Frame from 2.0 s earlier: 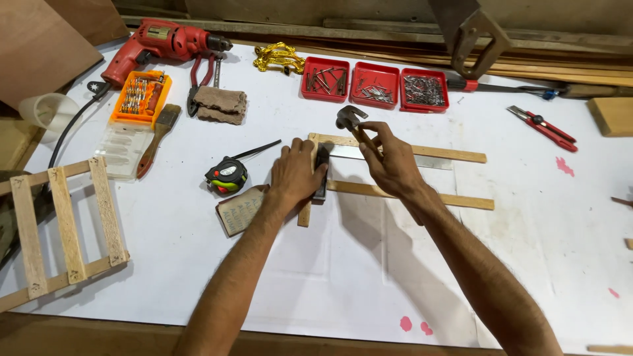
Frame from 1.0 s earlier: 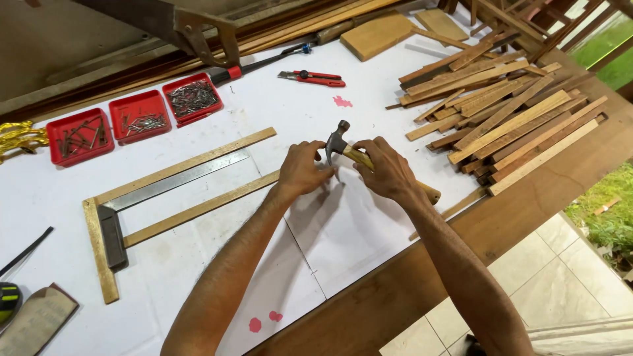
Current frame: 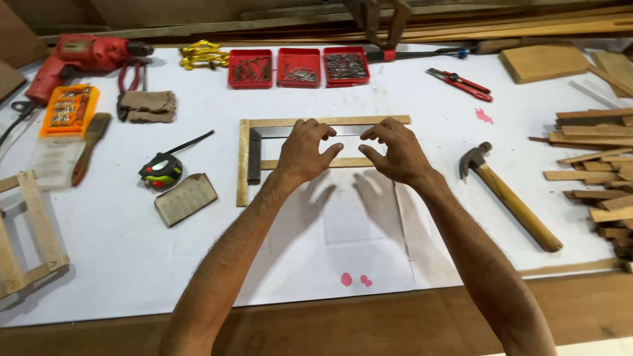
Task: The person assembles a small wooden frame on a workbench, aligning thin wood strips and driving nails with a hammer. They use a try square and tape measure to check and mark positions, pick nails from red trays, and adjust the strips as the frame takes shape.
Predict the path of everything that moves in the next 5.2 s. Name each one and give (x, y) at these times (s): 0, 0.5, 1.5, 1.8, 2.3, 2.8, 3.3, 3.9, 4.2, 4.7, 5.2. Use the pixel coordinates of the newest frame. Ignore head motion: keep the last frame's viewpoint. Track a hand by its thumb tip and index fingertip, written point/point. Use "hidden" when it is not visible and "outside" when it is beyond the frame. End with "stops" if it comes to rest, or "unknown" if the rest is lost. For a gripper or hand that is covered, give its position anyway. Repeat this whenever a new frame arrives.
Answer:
steel try square with dark handle: (280, 132) (284, 136) (283, 136) (250, 130) (153, 146) (160, 149) stops
left hand: (341, 148)/(332, 137) (260, 165)/(245, 156) (260, 166)/(245, 174) (214, 163)/(196, 164) (129, 193)/(110, 202) (138, 185)/(123, 194) (175, 163)/(154, 167) (255, 164)/(239, 155) (238, 156)/(234, 155) (252, 189)/(241, 156) (251, 188)/(242, 156)
right hand: (362, 150)/(366, 140) (302, 149)/(300, 134) (304, 140)/(303, 132) (263, 146)/(265, 131) (162, 151)/(150, 138) (180, 143)/(160, 135) (207, 135)/(201, 125) (312, 154)/(311, 146) (306, 179)/(303, 163) (287, 176)/(284, 167) (289, 176)/(283, 166)

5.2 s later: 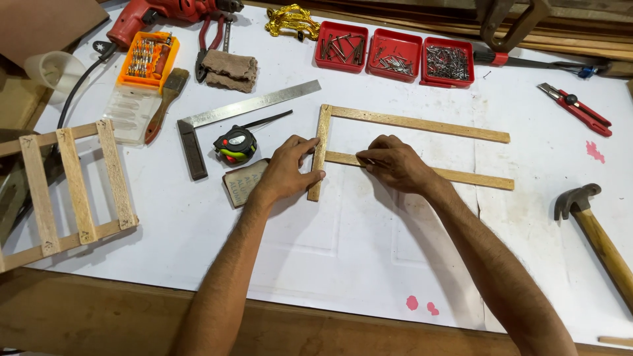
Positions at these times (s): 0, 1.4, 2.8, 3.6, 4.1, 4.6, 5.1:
black and green tape measure: (235, 146) (335, 173) (349, 86) (340, 58) (317, 66) (321, 67) (328, 75)
left hand: (325, 178)/(318, 139) (348, 195)/(321, 147) (316, 157)/(314, 160) stops
right hand: (365, 170)/(359, 158) (327, 200)/(323, 139) (338, 97)/(346, 76) (321, 79)/(340, 43) (302, 86)/(319, 55) (304, 86)/(320, 54) (309, 97)/(326, 56)

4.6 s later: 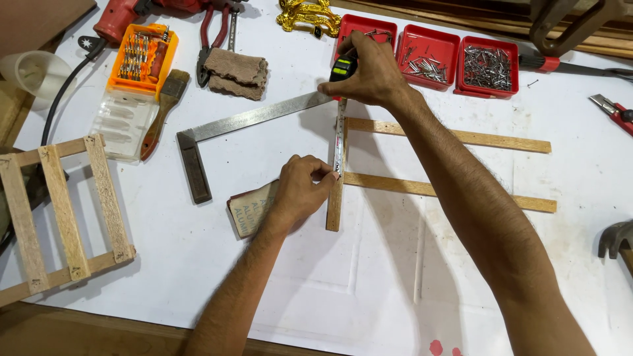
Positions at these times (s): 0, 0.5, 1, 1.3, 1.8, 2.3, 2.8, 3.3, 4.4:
black and green tape measure: (344, 68) (353, 80) (409, 100) (396, 166) (251, 148) (249, 168) (240, 164) stops
left hand: (335, 176)/(332, 176) (335, 176)/(332, 176) (319, 152)/(319, 150) (327, 142)/(326, 121) (233, 154)/(227, 139) (244, 164)/(234, 150) (339, 192)/(318, 171) (337, 191)/(322, 183) (339, 192)/(323, 185)
right hand: (323, 89)/(343, 51) (329, 104)/(351, 55) (382, 130)/(402, 79) (372, 175)/(382, 160) (249, 183)/(235, 128) (257, 177)/(249, 139) (359, 191)/(356, 171) (351, 192)/(348, 177) (353, 192)/(348, 177)

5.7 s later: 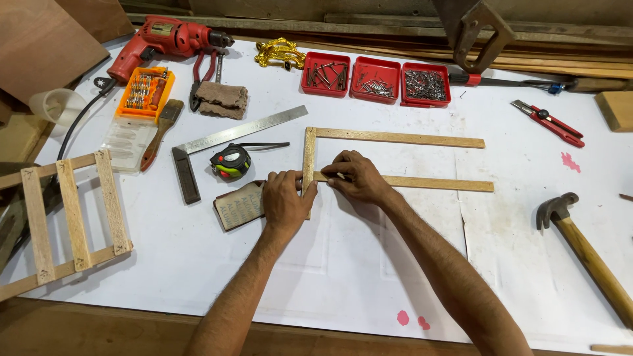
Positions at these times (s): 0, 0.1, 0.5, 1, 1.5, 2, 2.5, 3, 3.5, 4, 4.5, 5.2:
claw hammer with wooden handle: (590, 259) (590, 259) (590, 259) (590, 259) (590, 259) (590, 259) (590, 259) (590, 259) (590, 259) (591, 259) (576, 232) (459, 176)
small metal nail: hidden hidden hidden hidden hidden hidden (439, 76) (516, 90) (630, 176) (596, 208) (557, 165) (363, 125)
left hand: (315, 185)/(303, 180) (315, 185)/(302, 180) (316, 187)/(304, 182) (353, 139)/(341, 129) (397, 99)/(394, 88) (397, 98)/(398, 90) (402, 99)/(412, 87) (508, 110)/(503, 92) (627, 177)/(611, 181) (601, 212)/(592, 204) (557, 171)/(560, 167) (363, 131)/(362, 121)
right hand: (328, 184)/(324, 172) (327, 184)/(324, 171) (329, 185)/(323, 173) (393, 139)/(396, 122) (425, 97)/(428, 95) (416, 92)/(419, 93) (439, 75)/(436, 77) (526, 91)/(523, 93) outside/(629, 176) (557, 247)/(571, 227) (558, 213)/(560, 211) (423, 148)/(420, 153)

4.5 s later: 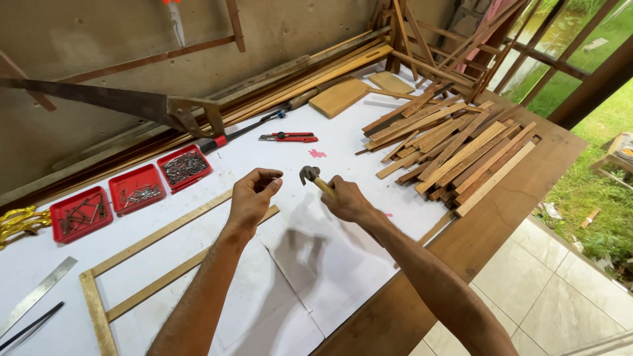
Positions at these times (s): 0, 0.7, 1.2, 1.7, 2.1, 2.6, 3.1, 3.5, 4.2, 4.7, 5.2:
claw hammer with wooden handle: (341, 201) (194, 237) (153, 283) (161, 280) (144, 284) (149, 291) (147, 285) (153, 290) (156, 305) (158, 301) (161, 297)
small metal nail: (279, 177) (102, 251) (87, 317) (106, 320) (108, 319) (109, 318) (100, 322) (100, 324) (102, 328) stops
left hand: (281, 181)/(283, 176) (105, 256)/(102, 247) (85, 323)/(84, 315) (102, 325)/(99, 317) (105, 323)/(105, 317) (106, 320)/(105, 317) (99, 326)/(91, 319) (99, 325)/(85, 325) (106, 325)/(88, 328) (103, 326)/(87, 325) (115, 335)/(100, 314)
right hand: (325, 196)/(329, 192) (153, 239)/(162, 240) (113, 299)/(127, 292) (124, 294)/(136, 289) (118, 301)/(126, 291) (119, 311)/(129, 299) (118, 299)/(130, 297) (124, 308)/(133, 298) (127, 321)/(141, 312) (124, 316)/(139, 310) (127, 309)/(142, 301)

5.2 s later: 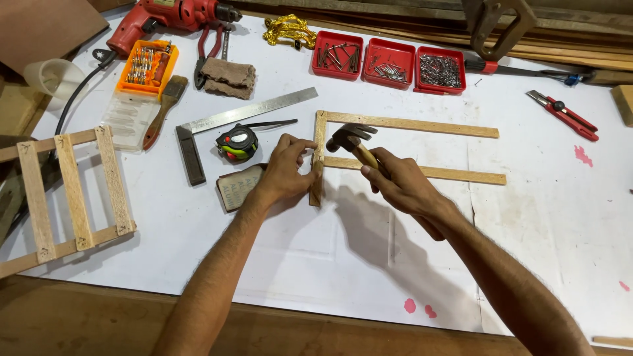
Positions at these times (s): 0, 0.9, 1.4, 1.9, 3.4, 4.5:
claw hammer with wooden handle: (386, 178) (395, 172) (374, 182) (375, 179) (608, 257) outside
left hand: (318, 173)/(315, 147) (324, 171)/(309, 169) (327, 172)/(311, 173) (328, 173)/(312, 174) (519, 227)/(530, 182) (420, 177)/(417, 148)
right hand: (364, 168)/(366, 168) (371, 158)/(371, 158) (351, 174)/(357, 180) (353, 172)/(354, 168) (544, 229)/(553, 221) (437, 190)/(443, 182)

